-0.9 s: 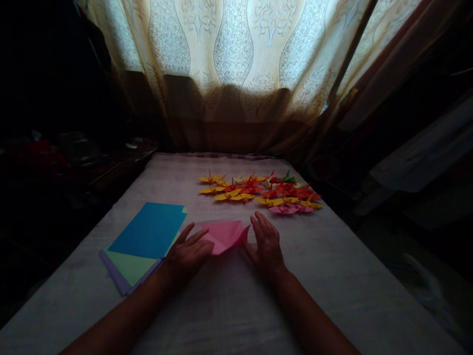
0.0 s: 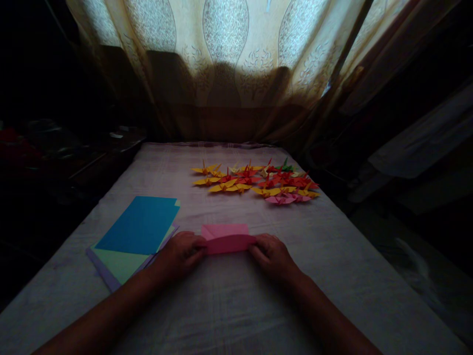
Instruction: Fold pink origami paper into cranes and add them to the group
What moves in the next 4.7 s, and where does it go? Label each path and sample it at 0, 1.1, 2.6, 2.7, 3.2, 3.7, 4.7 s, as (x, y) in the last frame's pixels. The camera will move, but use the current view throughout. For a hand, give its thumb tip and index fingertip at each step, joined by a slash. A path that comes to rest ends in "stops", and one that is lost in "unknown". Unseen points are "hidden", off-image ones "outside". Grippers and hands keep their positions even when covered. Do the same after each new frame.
left hand: (204, 250)/(207, 250) (235, 268)/(237, 243) (235, 270)/(240, 248) (234, 270)/(240, 249) (234, 269)/(239, 247) (221, 271)/(228, 250) (211, 238)/(213, 224)
right hand: (251, 245)/(246, 247) (248, 237)/(247, 223) (250, 246)/(253, 224) (250, 245)/(252, 224) (244, 244)/(240, 239) (244, 243)/(244, 240) (246, 239)/(247, 223)

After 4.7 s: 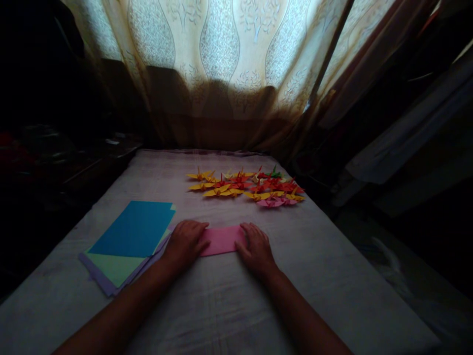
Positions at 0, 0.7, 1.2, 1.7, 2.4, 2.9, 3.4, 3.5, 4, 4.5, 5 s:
pink origami paper sheet: (221, 240) (213, 244) (228, 243) (222, 240) (217, 236) (216, 227) (212, 222) stops
left hand: (207, 240)/(208, 226) (205, 244)/(201, 249) (215, 271)/(216, 245) (215, 268)/(213, 250) (215, 269)/(215, 254) (204, 235)/(203, 234) (221, 264)/(226, 245) (219, 265)/(224, 243) (219, 268)/(224, 239) stops
right hand: (240, 241)/(240, 225) (227, 241)/(217, 227) (249, 259)/(240, 254) (240, 258)/(236, 257) (236, 245)/(233, 243) (233, 237)/(234, 241) (229, 240)/(228, 241) (230, 237)/(228, 237) (237, 237)/(235, 240) (238, 241)/(236, 245) (244, 240)/(240, 244)

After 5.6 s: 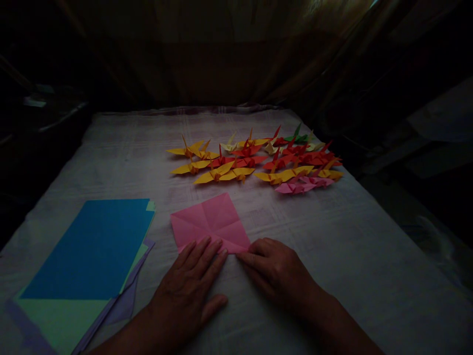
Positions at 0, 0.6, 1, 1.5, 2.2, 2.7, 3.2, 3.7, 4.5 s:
left hand: (225, 297)/(230, 255) (224, 298)/(229, 254) (226, 298)/(229, 255) (226, 295)/(231, 257) (228, 296)/(232, 257) (227, 295)/(232, 255) (228, 298)/(233, 255) (201, 300)/(209, 253) (223, 276)/(223, 244)
right hand: (246, 265)/(236, 259) (248, 264)/(239, 259) (250, 263)/(241, 258) (266, 245)/(256, 242) (254, 241)/(255, 217) (237, 244)/(242, 218) (242, 243)/(243, 220) (242, 243)/(243, 220) (253, 242)/(241, 236)

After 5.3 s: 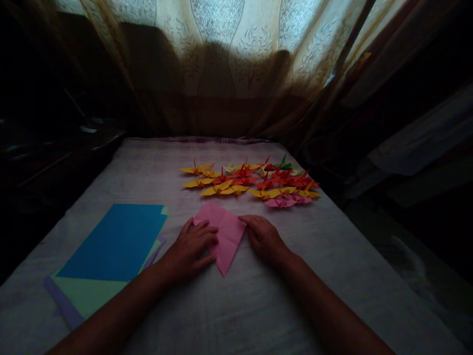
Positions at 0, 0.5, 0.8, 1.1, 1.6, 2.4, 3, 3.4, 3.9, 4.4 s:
pink origami paper sheet: (221, 235) (221, 234) (220, 232) (218, 230) (217, 229) stops
left hand: (212, 258)/(217, 245) (206, 258)/(212, 257) (206, 264)/(212, 257) (205, 266)/(213, 257) (201, 261)/(218, 252) (204, 259)/(218, 250) (202, 264)/(221, 247) stops
right hand: (251, 230)/(238, 220) (242, 243)/(239, 246) (241, 233)/(237, 235) (229, 224)/(230, 227) (227, 220)/(230, 223) (226, 219)/(230, 223) (226, 219)/(229, 222) (225, 222)/(228, 218) (239, 220)/(245, 203) (226, 232)/(215, 223)

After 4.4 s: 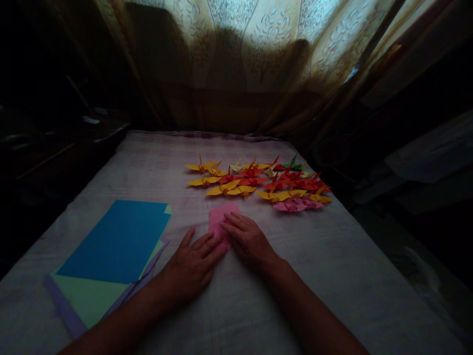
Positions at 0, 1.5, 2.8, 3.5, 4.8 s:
pink origami paper sheet: (221, 228) (223, 241) (220, 244) (223, 234) (223, 233)
left hand: (207, 267)/(226, 248) (213, 224)/(227, 213) (221, 292)/(227, 273) (205, 253)/(214, 249) (227, 290)/(232, 256)
right hand: (231, 234)/(221, 225) (243, 235)/(233, 225) (248, 255)/(241, 248) (252, 251)/(251, 252) (254, 256)/(256, 262)

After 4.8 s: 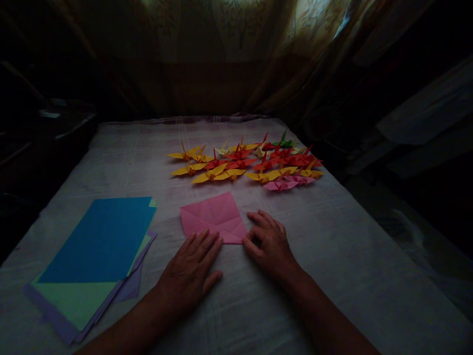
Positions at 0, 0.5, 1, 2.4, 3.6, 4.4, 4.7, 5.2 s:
left hand: (221, 274)/(224, 241) (221, 273)/(223, 242) (220, 272)/(224, 242) (221, 272)/(227, 245) (224, 262)/(222, 235) (207, 248)/(213, 237) (201, 253)/(213, 236) (198, 263)/(205, 253)
right hand: (247, 239)/(248, 245) (247, 240)/(247, 238) (246, 232)/(244, 226) (246, 236)/(247, 219) (243, 239)/(238, 231) (240, 234)/(234, 237) (241, 238)/(235, 239) (225, 222)/(220, 209)

